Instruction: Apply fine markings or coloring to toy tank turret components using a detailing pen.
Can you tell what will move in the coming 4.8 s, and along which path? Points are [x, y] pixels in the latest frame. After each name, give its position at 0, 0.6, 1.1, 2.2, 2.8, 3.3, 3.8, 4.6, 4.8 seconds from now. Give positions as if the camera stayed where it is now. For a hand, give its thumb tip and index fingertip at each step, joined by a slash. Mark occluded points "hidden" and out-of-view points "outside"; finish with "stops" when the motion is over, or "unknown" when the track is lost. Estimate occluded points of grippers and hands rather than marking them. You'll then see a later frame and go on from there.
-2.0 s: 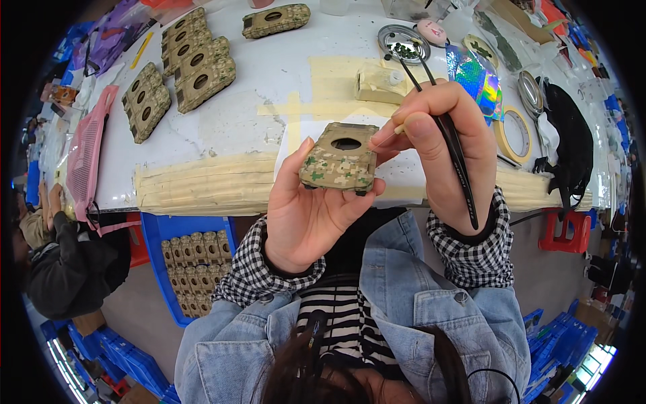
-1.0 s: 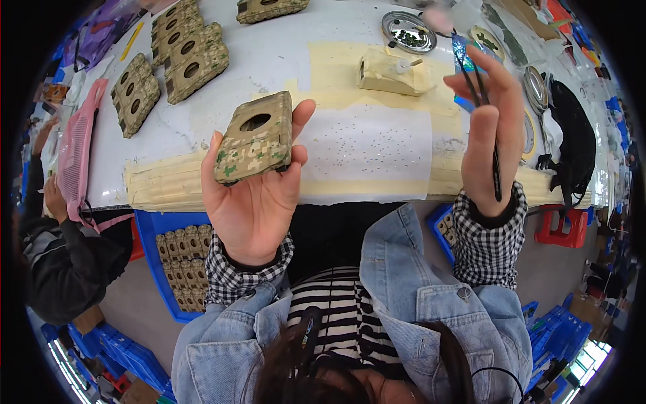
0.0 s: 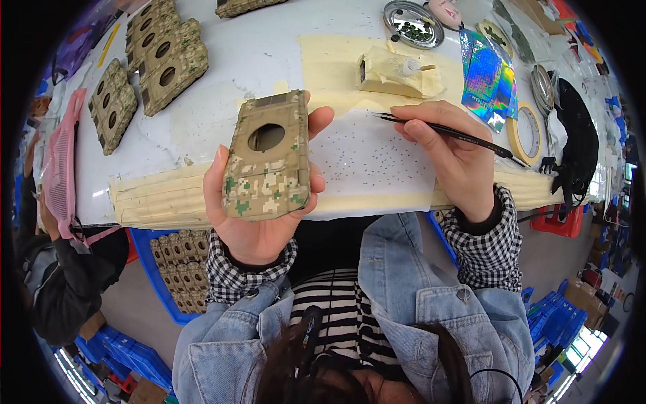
camouflage toy tank hull: [268, 156] [268, 157] [270, 156] [268, 156] [282, 157] [312, 191] [307, 197] [331, 213] [336, 223]
black tweezers: [447, 131] [447, 130] [448, 126] [446, 122] [454, 120] [458, 114] [470, 121] [484, 144] [489, 153]
left hand: [213, 146]/[292, 98] [213, 147]/[293, 99] [215, 148]/[294, 98] [216, 144]/[298, 95] [218, 143]/[302, 94] [234, 162]/[338, 118] [222, 172]/[335, 114] [253, 208]/[348, 116] [243, 228]/[355, 119]
right hand: [409, 127]/[401, 112] [409, 124]/[401, 113] [414, 121]/[403, 110] [417, 117]/[404, 107] [433, 112]/[413, 105] [459, 96]/[413, 110] [462, 109]/[424, 101] [495, 129]/[440, 117] [491, 136]/[440, 123]

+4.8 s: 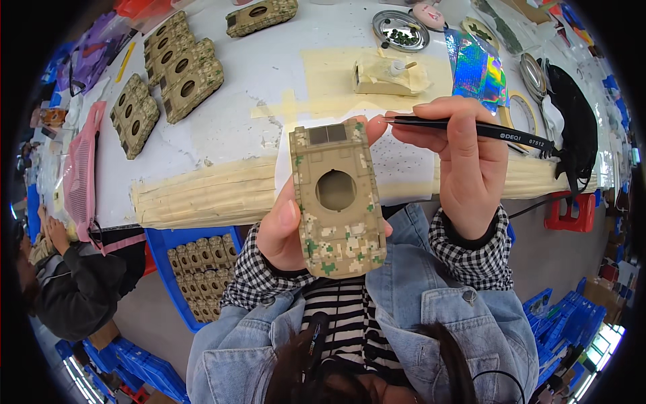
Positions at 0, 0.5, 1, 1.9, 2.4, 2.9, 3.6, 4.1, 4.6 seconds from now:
camouflage toy tank hull: [337, 200] [339, 209] [342, 211] [338, 210] [330, 198] [323, 186] [334, 190] [332, 202] [331, 201]
black tweezers: [468, 127] [473, 135] [466, 136] [456, 129] [457, 129] [475, 133] [466, 232] [459, 246] [456, 248]
left hand: [256, 197]/[351, 116] [255, 217]/[352, 123] [262, 217]/[354, 128] [263, 224]/[348, 124] unknown
right hand: [466, 112]/[422, 109] [471, 120]/[423, 117] [466, 121]/[422, 119] [461, 111]/[412, 115] [458, 114]/[411, 115] [489, 119]/[431, 116] [452, 249]/[392, 216] [419, 254]/[380, 239] [433, 266]/[379, 233]

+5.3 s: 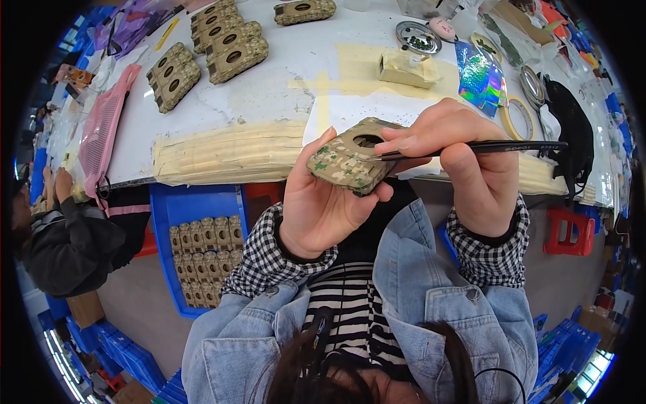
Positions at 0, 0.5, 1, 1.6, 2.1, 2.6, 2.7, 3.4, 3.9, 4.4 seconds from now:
black tweezers: [467, 148] [465, 152] [465, 150] [465, 147] [463, 146] [461, 144] [460, 143] [452, 137] [451, 138] hidden

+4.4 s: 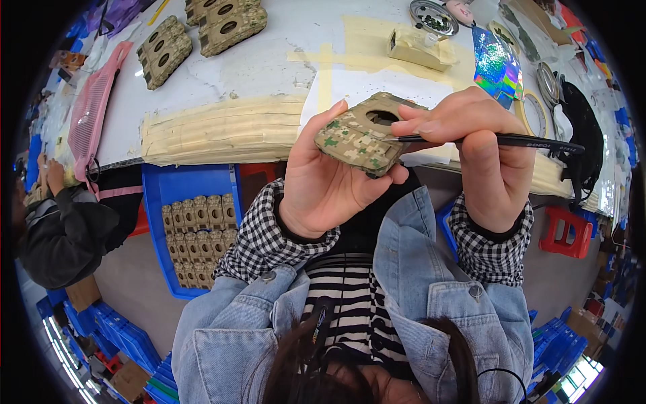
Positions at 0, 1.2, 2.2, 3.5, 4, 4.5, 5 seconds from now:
camouflage toy tank hull: [369, 131] [186, 195] hidden hidden hidden hidden hidden
camouflage toy tank hull: [234, 31] [234, 31] [234, 31] [368, 169] [405, 149] [371, 133] [386, 115]
black tweezers: hidden [556, 122] [557, 148] [472, 166] [497, 164] [492, 92] [473, 73]
left hand: [324, 101]/[393, 108] [182, 193]/[172, 194] [191, 168]/[187, 174] [347, 193]/[355, 144] [406, 218]/[389, 94] [307, 112]/[379, 87] [340, 94]/[410, 92]

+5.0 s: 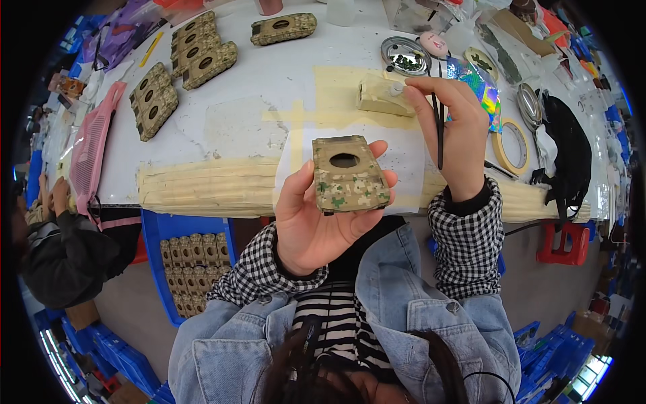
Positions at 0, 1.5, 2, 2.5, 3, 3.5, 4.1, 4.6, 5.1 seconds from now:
camouflage toy tank hull: [349, 174] [352, 170] [351, 170] [275, 153] [275, 154] [274, 156] hidden hidden [276, 158]
black tweezers: [439, 116] [447, 173] [471, 161] [438, 110] [461, 182] [439, 180] [416, 153] stops
small wooden applicator stick: [406, 88] [405, 162] [435, 139] [406, 82] [408, 87] stops
left hand: [304, 157]/[374, 145] [314, 157]/[362, 139] [310, 155]/[358, 139] [227, 158]/[272, 116] unknown
right hand: [414, 93]/[419, 83] [406, 160]/[406, 144] [440, 131]/[434, 120] [415, 85]/[422, 76] [442, 172]/[462, 127] [405, 178]/[400, 166] [381, 155]/[381, 153] [382, 154]/[381, 152] unknown

